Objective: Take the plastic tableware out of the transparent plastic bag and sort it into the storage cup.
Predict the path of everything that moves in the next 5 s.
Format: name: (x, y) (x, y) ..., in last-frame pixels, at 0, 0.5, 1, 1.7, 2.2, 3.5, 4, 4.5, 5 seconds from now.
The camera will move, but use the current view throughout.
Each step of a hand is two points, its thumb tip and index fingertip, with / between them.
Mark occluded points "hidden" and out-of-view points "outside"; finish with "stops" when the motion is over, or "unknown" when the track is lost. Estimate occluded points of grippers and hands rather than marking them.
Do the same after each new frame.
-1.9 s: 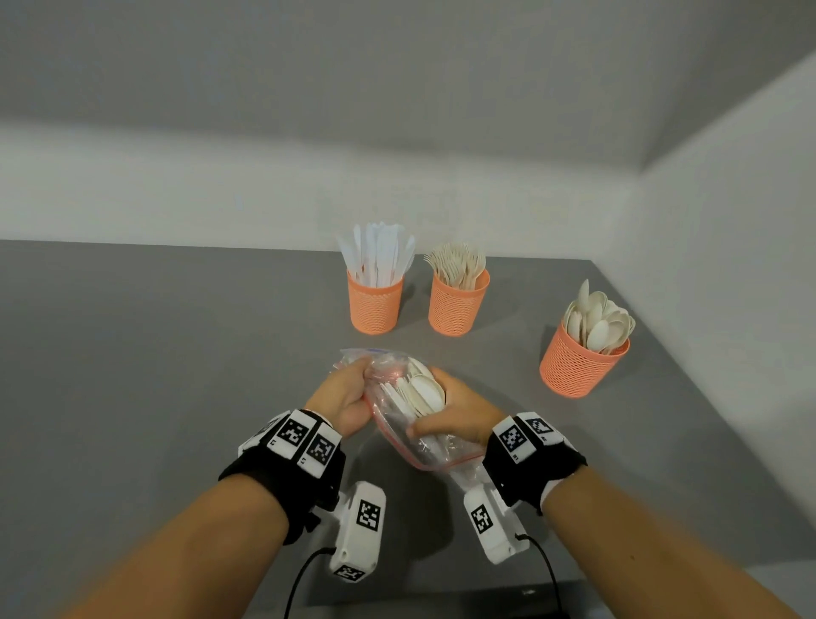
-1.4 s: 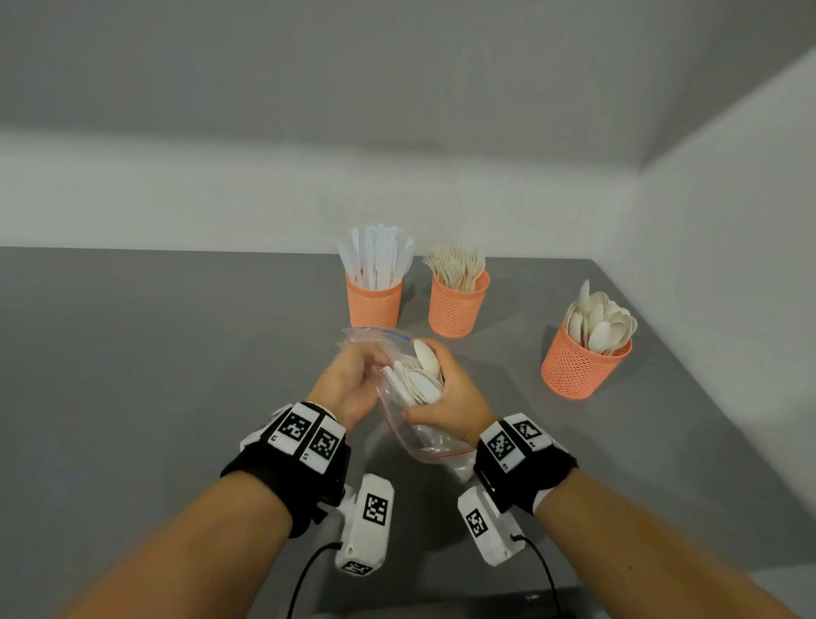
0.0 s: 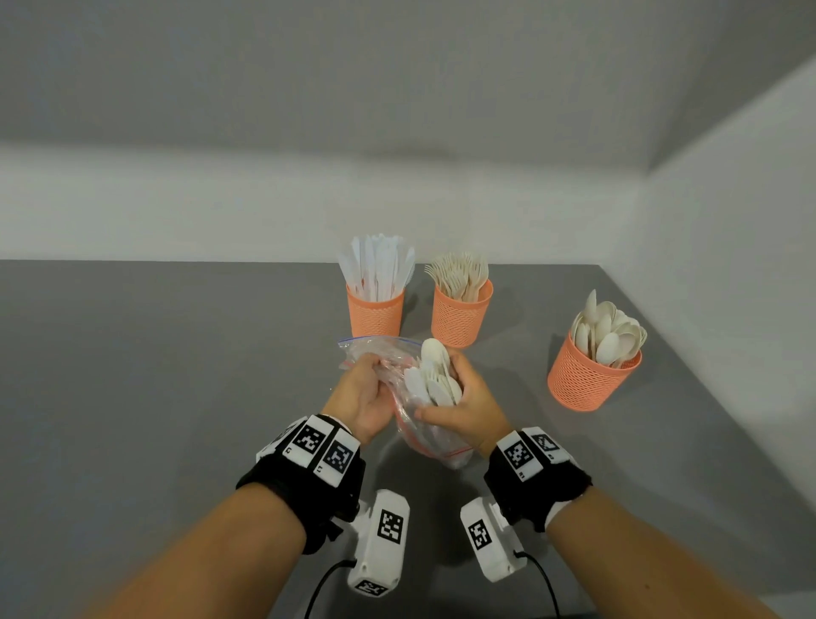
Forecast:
transparent zip plastic bag: (408, 403) (413, 404) (424, 408) (416, 432) stops
bundle of mixed plastic cutlery: (433, 380) (434, 377) (486, 371) (423, 375) (351, 366) (372, 361) (351, 351) (327, 348) (319, 328)
single cream plastic fork: hidden hidden (428, 370) (419, 388) (413, 400) hidden hidden hidden hidden
white plastic knife: hidden hidden hidden hidden hidden hidden hidden (366, 349) (409, 210)
left hand: (391, 358)/(418, 350) (400, 362)/(424, 358) (387, 394)/(392, 383) (453, 382)/(453, 349) (381, 357)/(376, 357) (402, 344)/(417, 332) (368, 314)/(391, 317) (350, 324)/(360, 332) (347, 311)/(351, 309)
right hand: (418, 413)/(424, 355) (407, 398)/(423, 356) (476, 343)/(486, 331) (405, 329)/(414, 313) (413, 418)/(427, 424) (403, 349)/(402, 337) (361, 343)/(362, 334) (357, 318)/(342, 337) (393, 221)/(388, 219)

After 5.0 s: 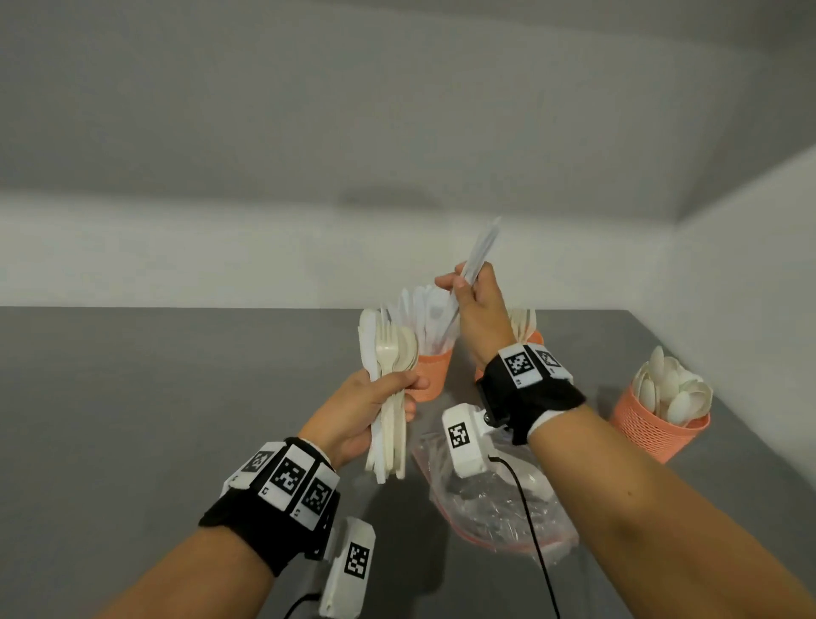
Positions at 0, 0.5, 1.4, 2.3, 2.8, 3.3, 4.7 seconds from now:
bundle of mixed plastic cutlery: (388, 391) (392, 376) (400, 382) (397, 371) (385, 370) (389, 361) (433, 349)
pair of white plastic knives: hidden hidden (455, 323) (477, 286) (430, 312) hidden hidden
left hand: (417, 372)/(420, 370) (416, 359)/(421, 362) (429, 375)/(437, 359) (418, 359)/(429, 354) (407, 363)/(419, 359) (412, 362)/(421, 358) (452, 347)/(454, 343)
right hand: (459, 279)/(452, 276) (428, 309)/(425, 278) (430, 299)/(429, 301) (469, 268)/(465, 272) (427, 318)/(430, 330) (428, 299)/(434, 274) (430, 367)/(425, 351)

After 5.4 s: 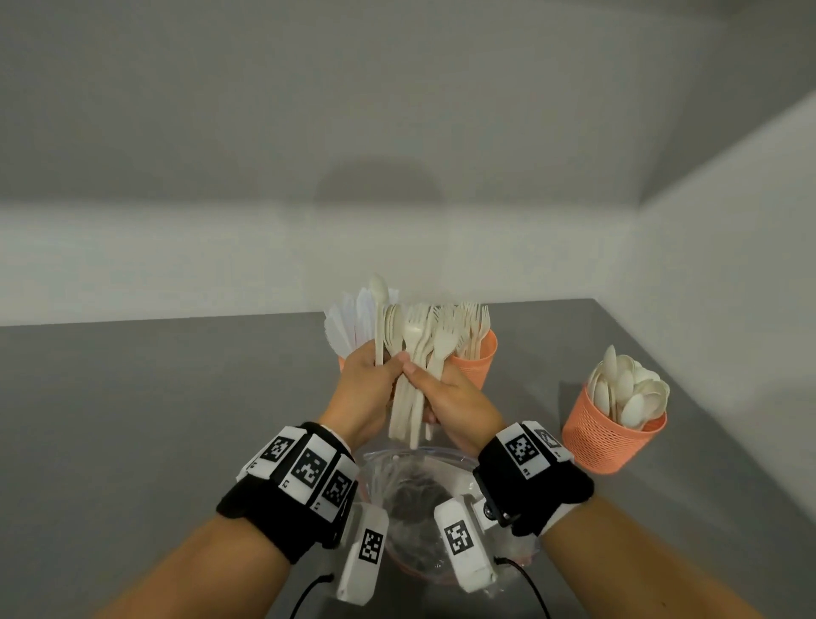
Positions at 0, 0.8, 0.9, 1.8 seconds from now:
bundle of mixed plastic cutlery: (395, 360) (414, 339) (413, 338) (441, 353)
bunch of cream plastic forks: (436, 357) (512, 303) (511, 297) hidden
left hand: (407, 349)/(417, 344) (419, 339)/(429, 354) (419, 343)/(428, 356) (443, 348)/(472, 356)
right hand: (408, 360)/(391, 349) (470, 296)/(496, 282) (473, 284)/(507, 265) (488, 257)/(487, 240)

